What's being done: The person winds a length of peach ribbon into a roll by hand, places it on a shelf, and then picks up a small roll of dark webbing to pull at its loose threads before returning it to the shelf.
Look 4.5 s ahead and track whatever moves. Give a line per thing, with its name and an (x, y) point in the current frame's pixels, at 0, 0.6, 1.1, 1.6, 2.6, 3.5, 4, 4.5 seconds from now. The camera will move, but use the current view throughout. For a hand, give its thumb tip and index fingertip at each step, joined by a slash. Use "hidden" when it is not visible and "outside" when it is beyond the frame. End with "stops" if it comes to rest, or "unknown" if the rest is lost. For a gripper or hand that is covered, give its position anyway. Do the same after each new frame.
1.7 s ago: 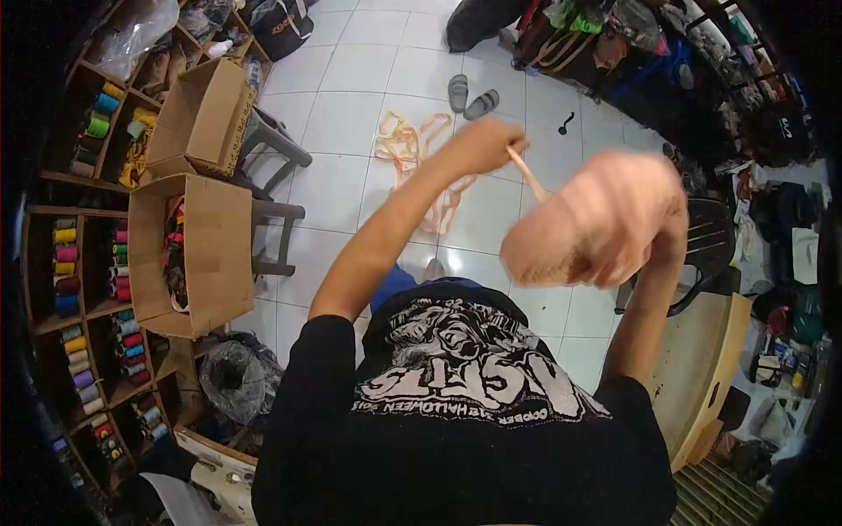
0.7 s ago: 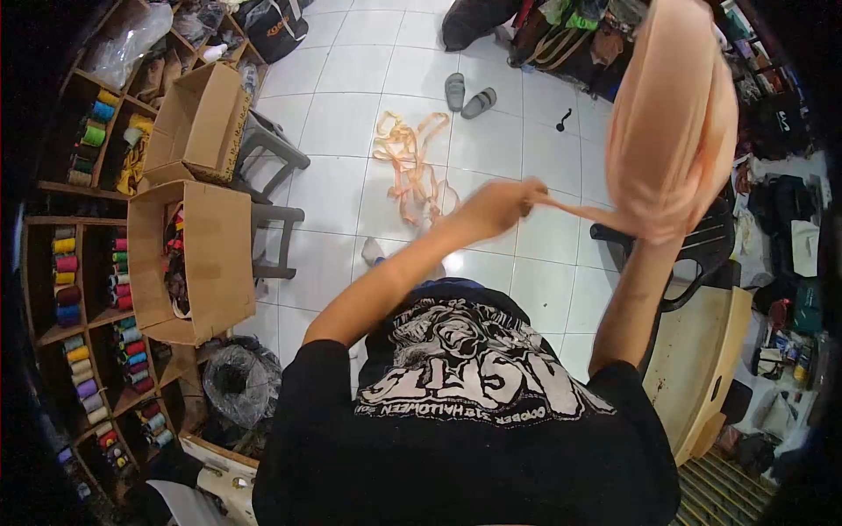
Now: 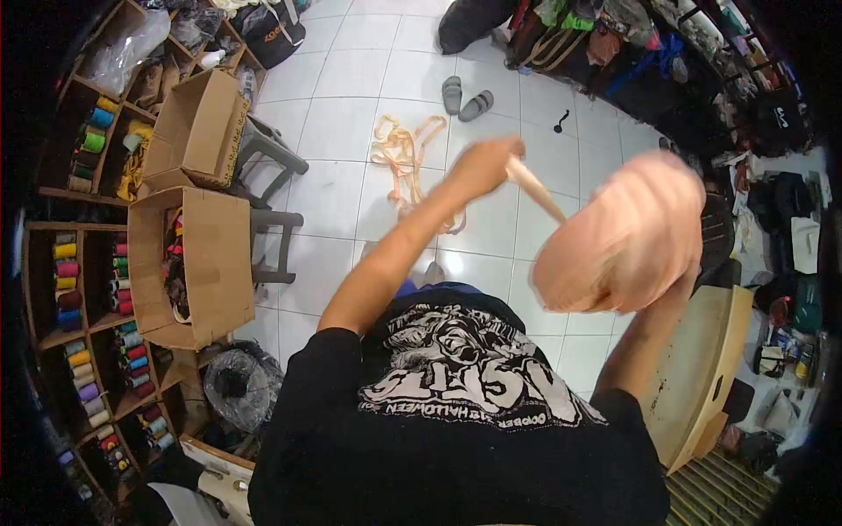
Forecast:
peach ribbon roll: (621, 237) (621, 129) (598, 158) (570, 228) (565, 240) (543, 221) (560, 178) (608, 97)
left hand: (506, 163)/(517, 152) (531, 217)/(533, 220) (554, 176)/(543, 166) (533, 141)/(532, 134) (516, 135)/(521, 132) (501, 138)/(501, 130) (512, 138)/(500, 135) (536, 175)/(540, 145)
right hand: (666, 220)/(669, 181) (682, 181)/(685, 141) (634, 164)/(642, 146) (621, 225)/(618, 188) (621, 223)/(615, 186) (578, 208)/(571, 176) (604, 175)/(605, 149) (658, 137)/(667, 113)

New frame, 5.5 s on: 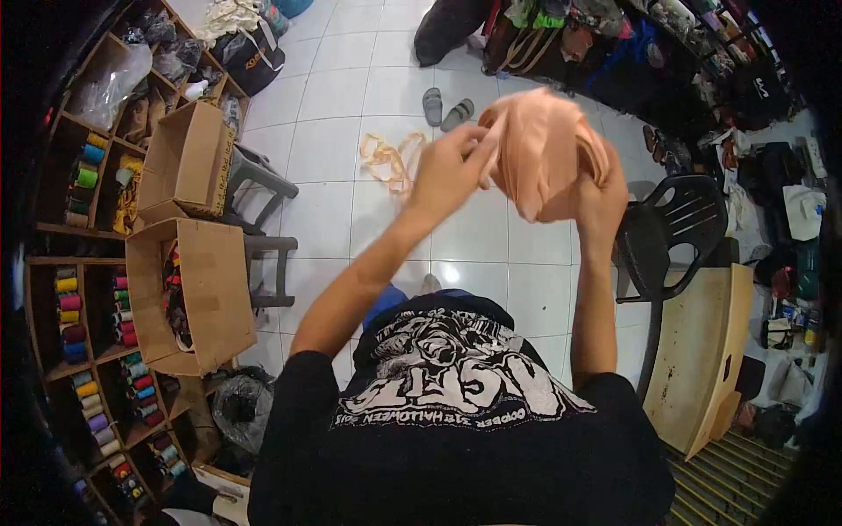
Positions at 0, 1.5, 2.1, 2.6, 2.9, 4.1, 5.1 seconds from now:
peach ribbon roll: (542, 154) (535, 247) (535, 133) (508, 110) (498, 206) (498, 202) (513, 214)
left hand: (497, 141)/(495, 144) (468, 186)/(466, 177) (507, 174)/(511, 174) (461, 191)/(472, 181) (412, 136)/(422, 126) (427, 121)/(428, 111) (462, 142)/(463, 133)
right hand: (585, 161)/(588, 136) (562, 226)/(541, 200) (579, 147)/(584, 128) (566, 135)/(557, 114) (548, 179)/(535, 146) (543, 176)/(526, 143) (547, 203)/(528, 165)

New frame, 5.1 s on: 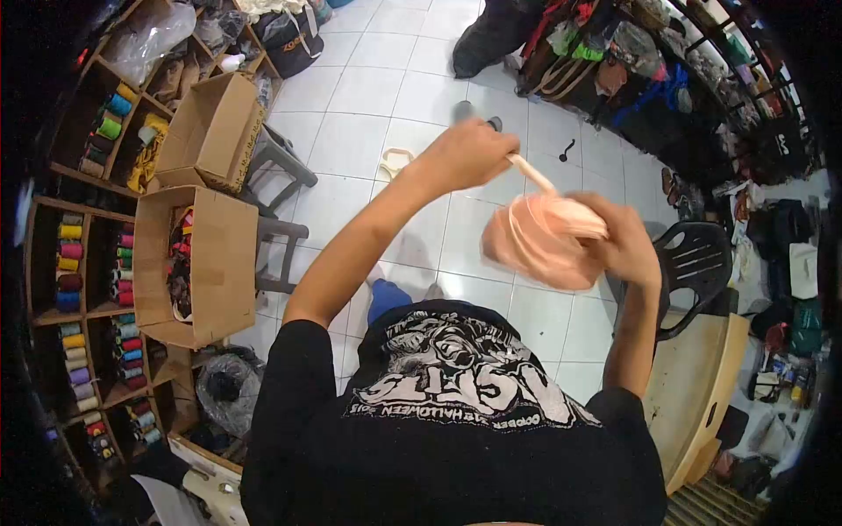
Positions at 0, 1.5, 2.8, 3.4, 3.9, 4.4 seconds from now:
peach ribbon roll: (545, 239) (612, 97) (570, 177) (560, 219) (590, 104) (569, 209)
left hand: (506, 162)/(509, 154) (545, 219)/(545, 215) (515, 159)/(521, 155) (500, 113)/(511, 106) (509, 166)/(515, 161) (515, 159)/(506, 149)
right hand: (580, 234)/(568, 196) (656, 141)/(666, 120) (611, 176)/(615, 148) (606, 204)/(597, 172) (654, 140)/(655, 109) (612, 206)/(607, 169)

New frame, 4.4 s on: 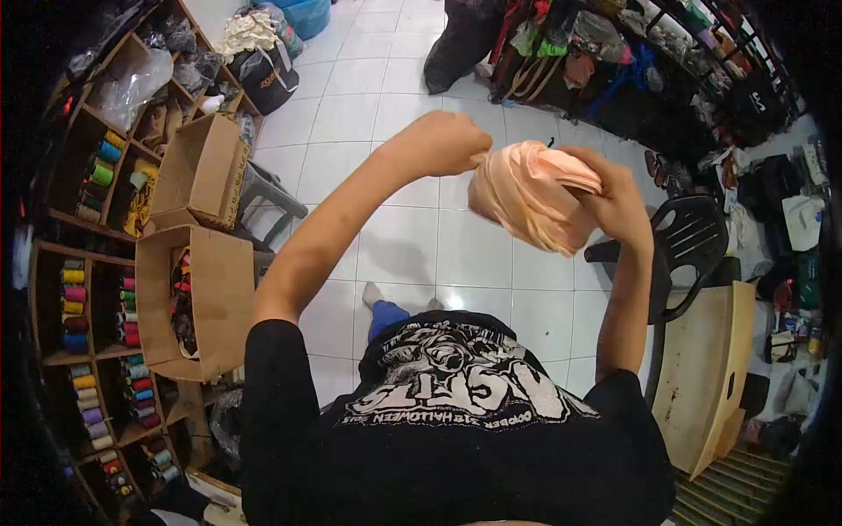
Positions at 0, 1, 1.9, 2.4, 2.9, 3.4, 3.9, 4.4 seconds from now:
peach ribbon roll: (533, 196) (633, 107) (647, 87) (705, 98) (716, 96) (737, 107) (757, 101) (765, 90)
left hand: (476, 158)/(466, 151) (578, 171)/(570, 180) (627, 67)/(627, 71) (705, 91)/(694, 78) (713, 97)/(708, 81) (732, 104)/(730, 98) (754, 105)/(750, 99) (755, 93)/(749, 79)
right hand: (573, 184)/(561, 150) (659, 129)/(671, 113) (674, 103)/(675, 97) (716, 116)/(718, 114) (726, 110)/(728, 109) (749, 122)/(751, 126) (756, 108)/(759, 109) (767, 98)/(767, 97)

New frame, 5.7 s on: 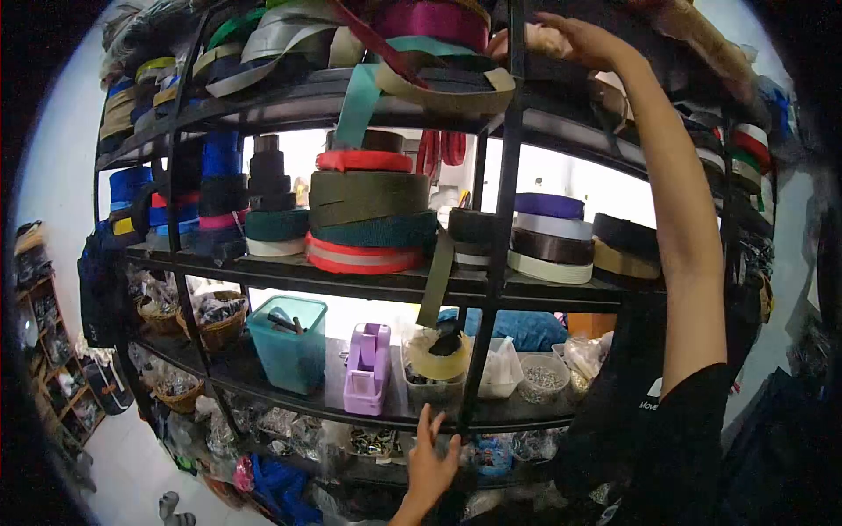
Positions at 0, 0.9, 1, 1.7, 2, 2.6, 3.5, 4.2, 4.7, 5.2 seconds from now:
small dark webbing roll: hidden outside outside outside outside outside (141, 505) (89, 474) hidden hidden

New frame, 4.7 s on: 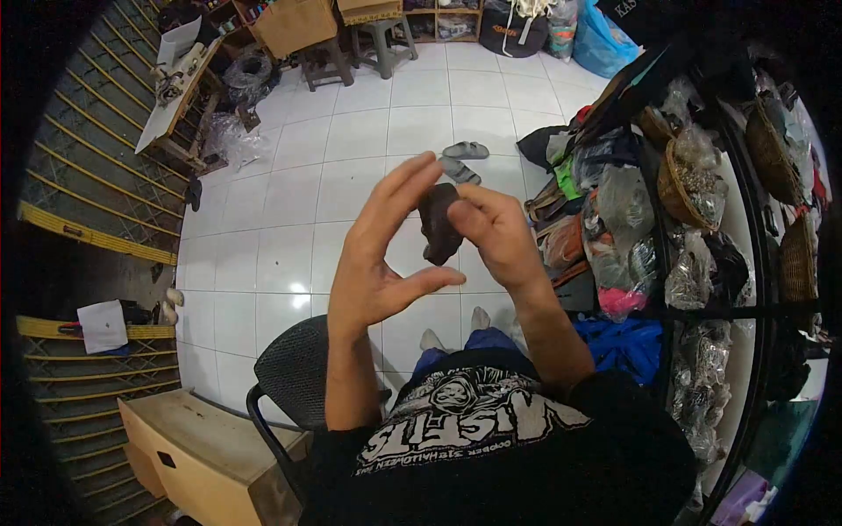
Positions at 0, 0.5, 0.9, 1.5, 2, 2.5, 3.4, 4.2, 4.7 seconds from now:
small dark webbing roll: (441, 217) (405, 191) (426, 200) (426, 208) (391, 198) (390, 206) (414, 219) (392, 242) (412, 237)
left hand: (469, 278)/(443, 172) (429, 208)/(404, 169) (443, 223)/(413, 169) (430, 229)/(420, 173) (399, 200)/(392, 190) (392, 202)/(399, 211) (372, 205)/(410, 200) (382, 241)/(390, 215) (402, 241)/(399, 198)
right hand: (449, 208)/(432, 209) (455, 238)/(442, 235) (478, 211)/(485, 170) (447, 207)/(453, 192) (485, 233)/(478, 219) (445, 252)/(437, 244) (447, 238)/(442, 229) (443, 234)/(431, 234) (445, 216)/(421, 216)

